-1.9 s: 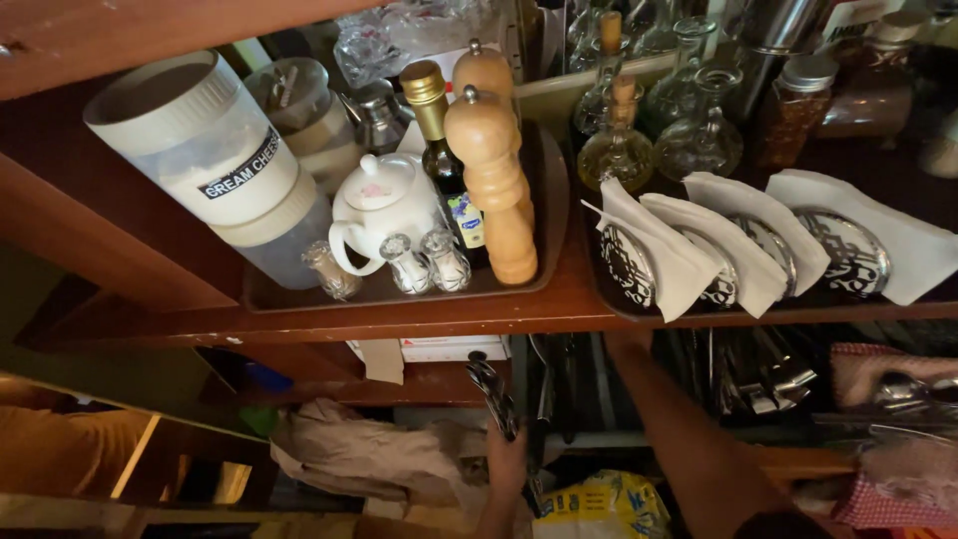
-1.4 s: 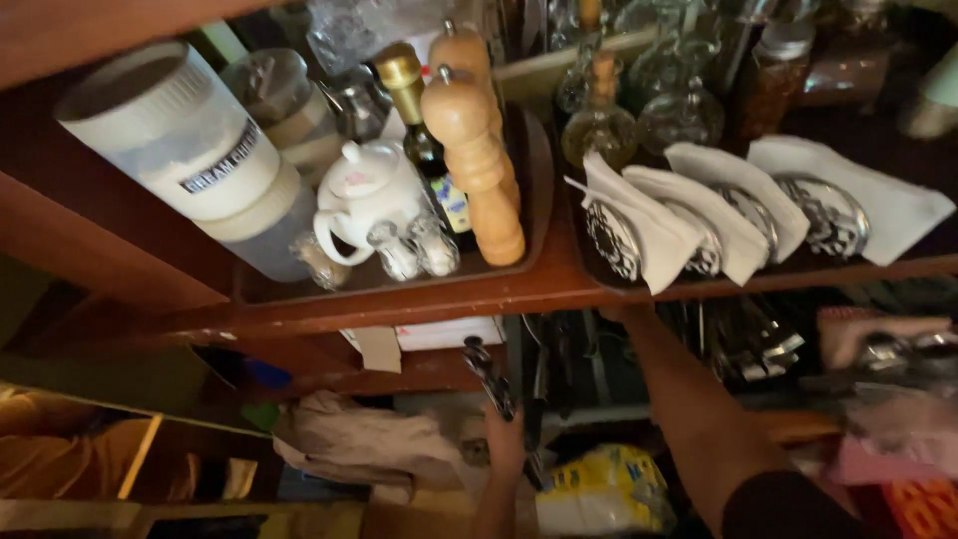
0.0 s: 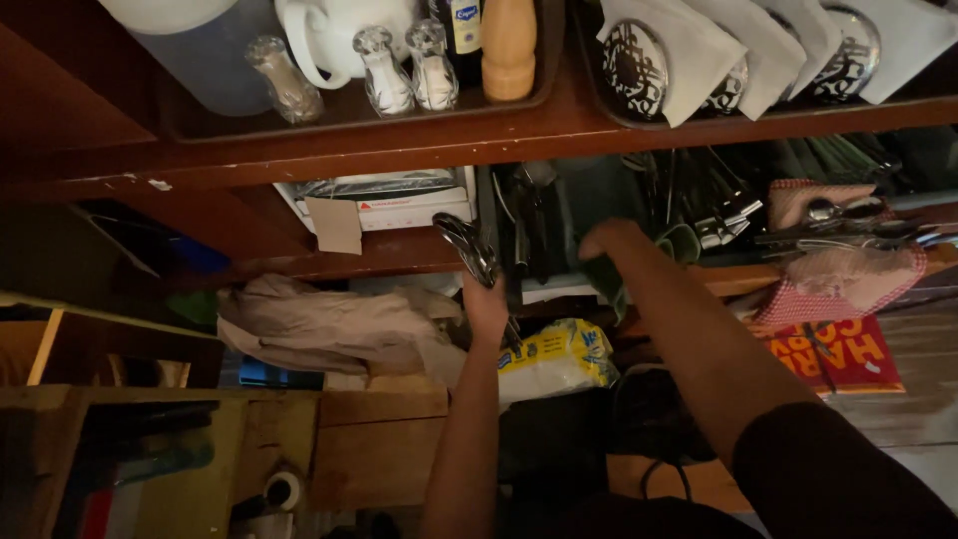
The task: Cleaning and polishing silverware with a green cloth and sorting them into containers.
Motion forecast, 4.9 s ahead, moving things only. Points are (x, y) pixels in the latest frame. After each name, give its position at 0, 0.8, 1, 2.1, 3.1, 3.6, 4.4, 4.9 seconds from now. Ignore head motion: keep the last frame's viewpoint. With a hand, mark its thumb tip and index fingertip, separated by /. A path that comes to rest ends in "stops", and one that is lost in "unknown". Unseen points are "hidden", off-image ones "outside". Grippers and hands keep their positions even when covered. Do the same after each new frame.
bunch of silverware: (474, 258) (459, 305) (513, 321) (584, 386) (584, 385) (570, 400) (540, 378) (544, 377)
green cloth: (617, 273) (604, 334) (566, 360) (672, 393) (671, 354) (745, 290) (619, 412) (632, 411)
silver fork: hidden hidden hidden hidden hidden (647, 382) (611, 328) (613, 314)
left hand: (501, 272)/(477, 257) (486, 322)/(464, 324) (535, 360)/(514, 343) (621, 418)/(596, 397) (622, 419)/(609, 390) (622, 423)/(620, 436) (587, 400)/(581, 379) (592, 394)/(585, 383)
right hand: (580, 263)/(589, 255) (593, 296)/(588, 279) (543, 351)/(544, 322) (656, 347)/(649, 319) (743, 298)/(687, 307) (853, 238)/(773, 220) (598, 374)/(601, 349) (608, 363)/(609, 342)

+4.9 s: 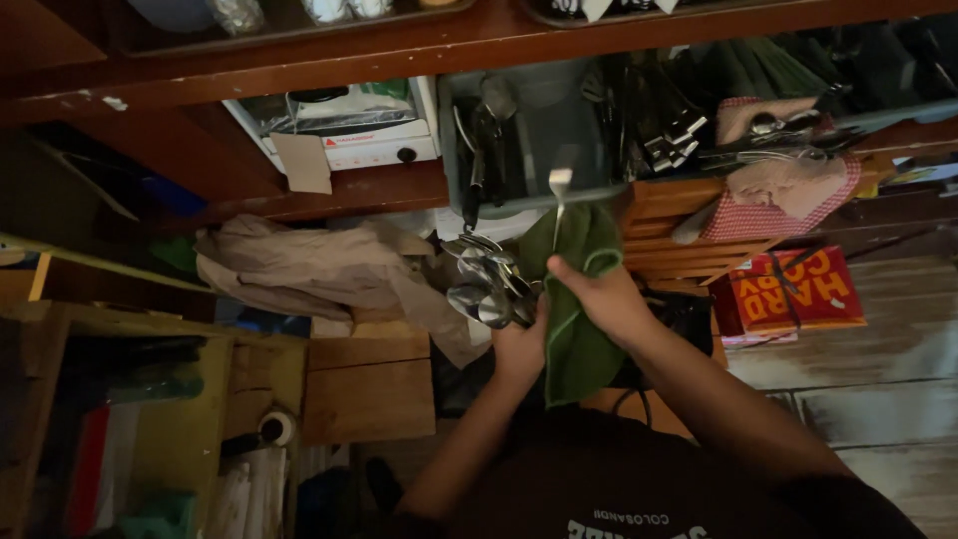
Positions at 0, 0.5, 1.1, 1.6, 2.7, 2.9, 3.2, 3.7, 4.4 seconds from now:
bunch of silverware: (500, 284) (473, 252) (490, 220) (493, 246) (526, 255) (531, 260) (486, 274) (509, 276) (546, 290)
green cloth: (578, 307) (567, 320) (587, 310) (581, 206) (591, 291) (596, 294) (668, 230) (622, 278) (607, 288)
silver fork: (558, 213) hidden hidden hidden (549, 150) stops
silver table knife: hidden hidden hidden hidden hidden hidden (627, 217) (590, 267) hidden
left hand: (544, 299)/(539, 290) (519, 263)/(513, 279) (529, 231)/(515, 233) (524, 264)/(515, 255) (557, 274)/(551, 275) (564, 280)/(559, 277) (521, 272)/(527, 281) (547, 295)/(531, 297) (567, 315)/(552, 297)
right hand: (554, 261)/(560, 247) (537, 310)/(545, 303) (556, 299)/(557, 284) (560, 156)/(569, 158) (556, 268)/(559, 257) (565, 267)/(570, 248) (684, 181)/(685, 172) (620, 235)/(629, 218) (649, 230)/(610, 231)

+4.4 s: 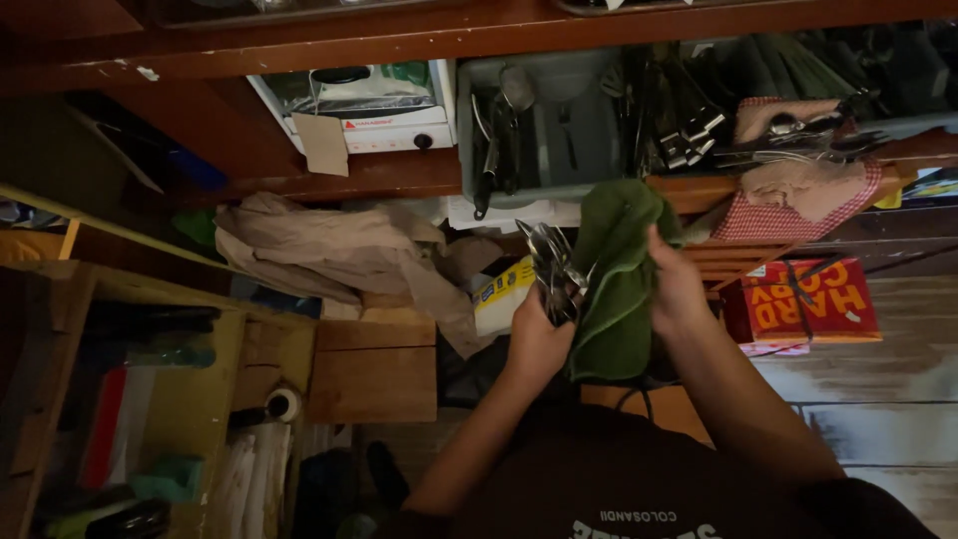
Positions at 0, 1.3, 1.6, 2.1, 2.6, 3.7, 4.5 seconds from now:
bunch of silverware: (555, 277) (549, 289) (546, 286) (531, 273) (503, 276) (461, 269) (486, 256)
green cloth: (617, 280) (594, 295) (604, 272) (584, 288) (577, 289) (613, 270) (608, 219)
silver table knife: hidden hidden hidden (581, 211) (571, 202) (564, 139) hidden
left hand: (575, 303)/(562, 284) (566, 322)/(559, 293) (570, 313)/(555, 302) (549, 311)/(539, 281) (543, 293)/(519, 282) (502, 266)/(490, 264) (508, 256)/(518, 263)
right hand: (662, 223)/(623, 224) (583, 245)/(584, 233) (589, 227)/(589, 217) (568, 256)/(566, 250) (563, 268)/(561, 264) (594, 212)/(608, 220) (589, 161)/(596, 161)

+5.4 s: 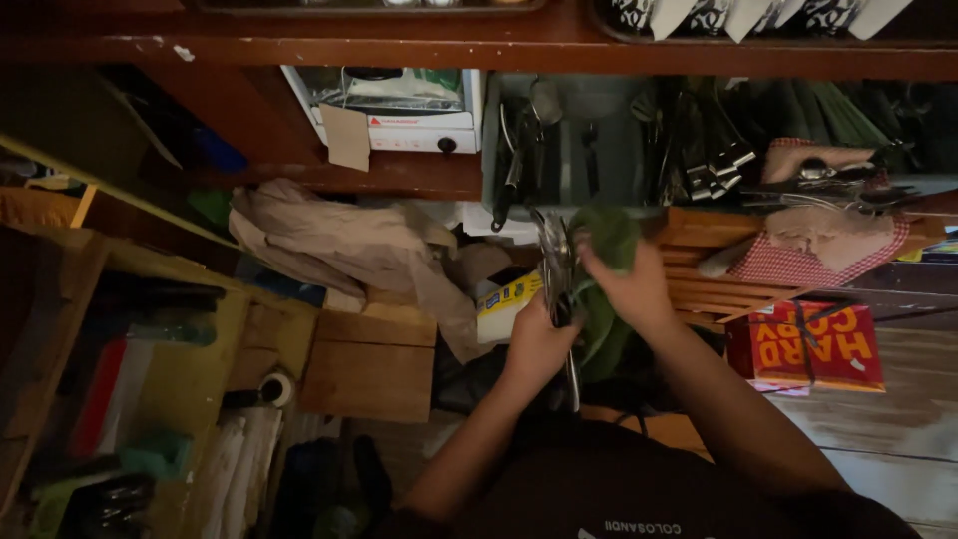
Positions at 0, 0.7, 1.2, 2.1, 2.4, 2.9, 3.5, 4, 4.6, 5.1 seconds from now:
bunch of silverware: (557, 281) (550, 294) (569, 294) (550, 292) (533, 291) (523, 290) (527, 288) (515, 294) (501, 287) (514, 278)
green cloth: (603, 284) (629, 279) (628, 288) (612, 287) (592, 297) (588, 298) (574, 312) (614, 302) (615, 244) (627, 256)
long silver spoon: hidden hidden hidden hidden (616, 222) (633, 184) (591, 193) (609, 157) (596, 154) (597, 156)
left hand: (574, 316)/(566, 287) (575, 314)/(570, 317) (586, 338)/(569, 312) (577, 323)/(568, 318) (568, 320)/(558, 300) (565, 320)/(555, 304) (563, 319)/(551, 302) (543, 299)/(544, 307) (528, 293)/(536, 314) (539, 281)/(549, 285)
right hand: (581, 257)/(586, 239) (714, 239)/(632, 223) (632, 262)/(629, 239) (616, 253)/(611, 242) (585, 285)/(583, 261) (588, 275)/(575, 267) (568, 298)/(570, 287) (606, 247)/(608, 236) (614, 193)/(616, 193) (618, 190)/(646, 198)

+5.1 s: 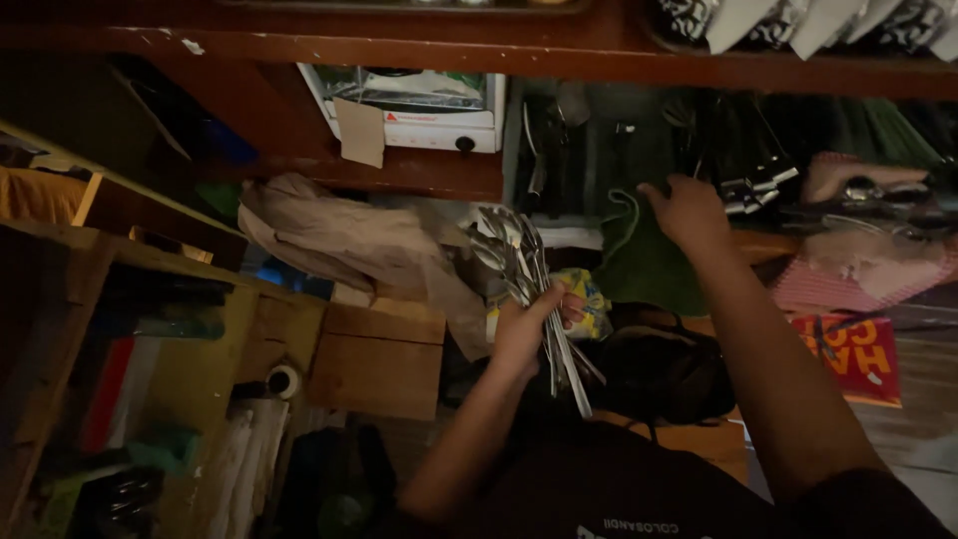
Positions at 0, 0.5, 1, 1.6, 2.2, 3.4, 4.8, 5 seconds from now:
bunch of silverware: (530, 280) (515, 276) (514, 288) (500, 292) (497, 288) (476, 268) (534, 325) (535, 318)
green cloth: (647, 259) (726, 297) (639, 335) (632, 375) (614, 365) (643, 387) (598, 357) (600, 356)
silver fork: hidden hidden hidden hidden hidden (548, 323) (620, 249) (608, 250)
left hand: (556, 284)/(566, 288) (547, 284)/(559, 282) (572, 304)/(571, 301) (555, 305)/(556, 302) (546, 300)/(557, 294) (521, 291)/(512, 302) (568, 343)/(555, 321) (573, 342)/(569, 326)
right hand: (641, 190)/(669, 199) (739, 262)/(720, 239) (643, 288)/(633, 277) (604, 357)/(596, 341) (594, 333)/(585, 326) (613, 371)/(611, 365) (599, 313)/(587, 305) (595, 318)/(586, 311)

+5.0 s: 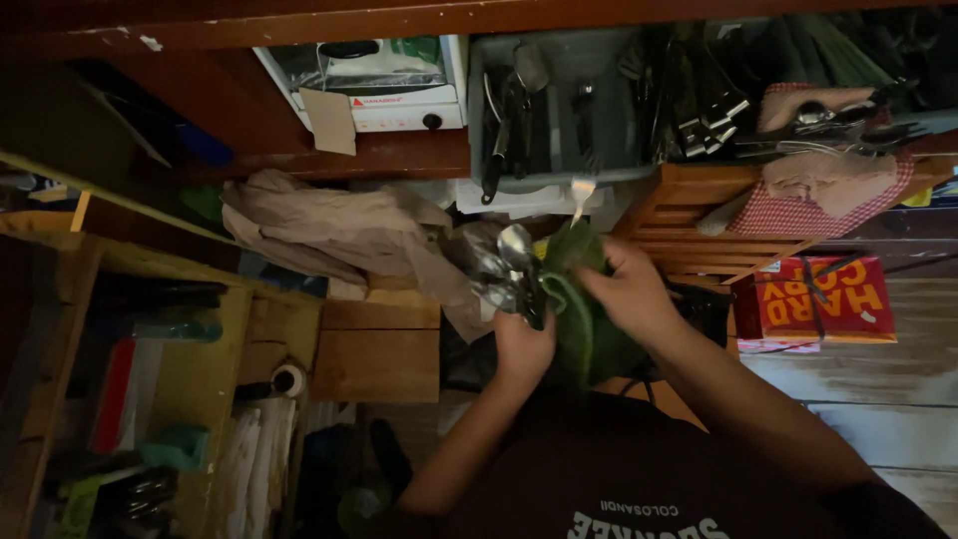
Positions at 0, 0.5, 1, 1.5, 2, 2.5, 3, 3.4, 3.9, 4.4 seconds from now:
bunch of silverware: (515, 277) (528, 267) (511, 258) (479, 251) (450, 248) (439, 273) (434, 276) (488, 250) (529, 267) (559, 281)
green cloth: (579, 307) (581, 306) (613, 210) (624, 208) (633, 296) (592, 327) (609, 337) (711, 300) (664, 232) (612, 296)
silver fork: (579, 202) (566, 185) hidden hidden hidden hidden hidden hidden hidden hidden
silver fork: hidden hidden hidden hidden hidden hidden hidden (613, 298) (591, 266) hidden
left hand: (553, 298)/(548, 282) (559, 299)/(553, 285) (536, 272)/(539, 275) (505, 248)/(515, 244) (463, 237)/(472, 238) (459, 258)/(470, 260) (461, 260)/(472, 261) (515, 257)/(525, 264) (561, 289)/(561, 298) (581, 305)/(573, 309)
right hand: (572, 270)/(563, 265) (574, 263)/(563, 254) (607, 156)/(615, 159) (612, 152)/(620, 151) (613, 247)/(612, 253) (604, 295)/(588, 290) (614, 310)/(597, 304) (701, 291)/(687, 272) (648, 217)/(642, 213) (628, 253)/(615, 245)

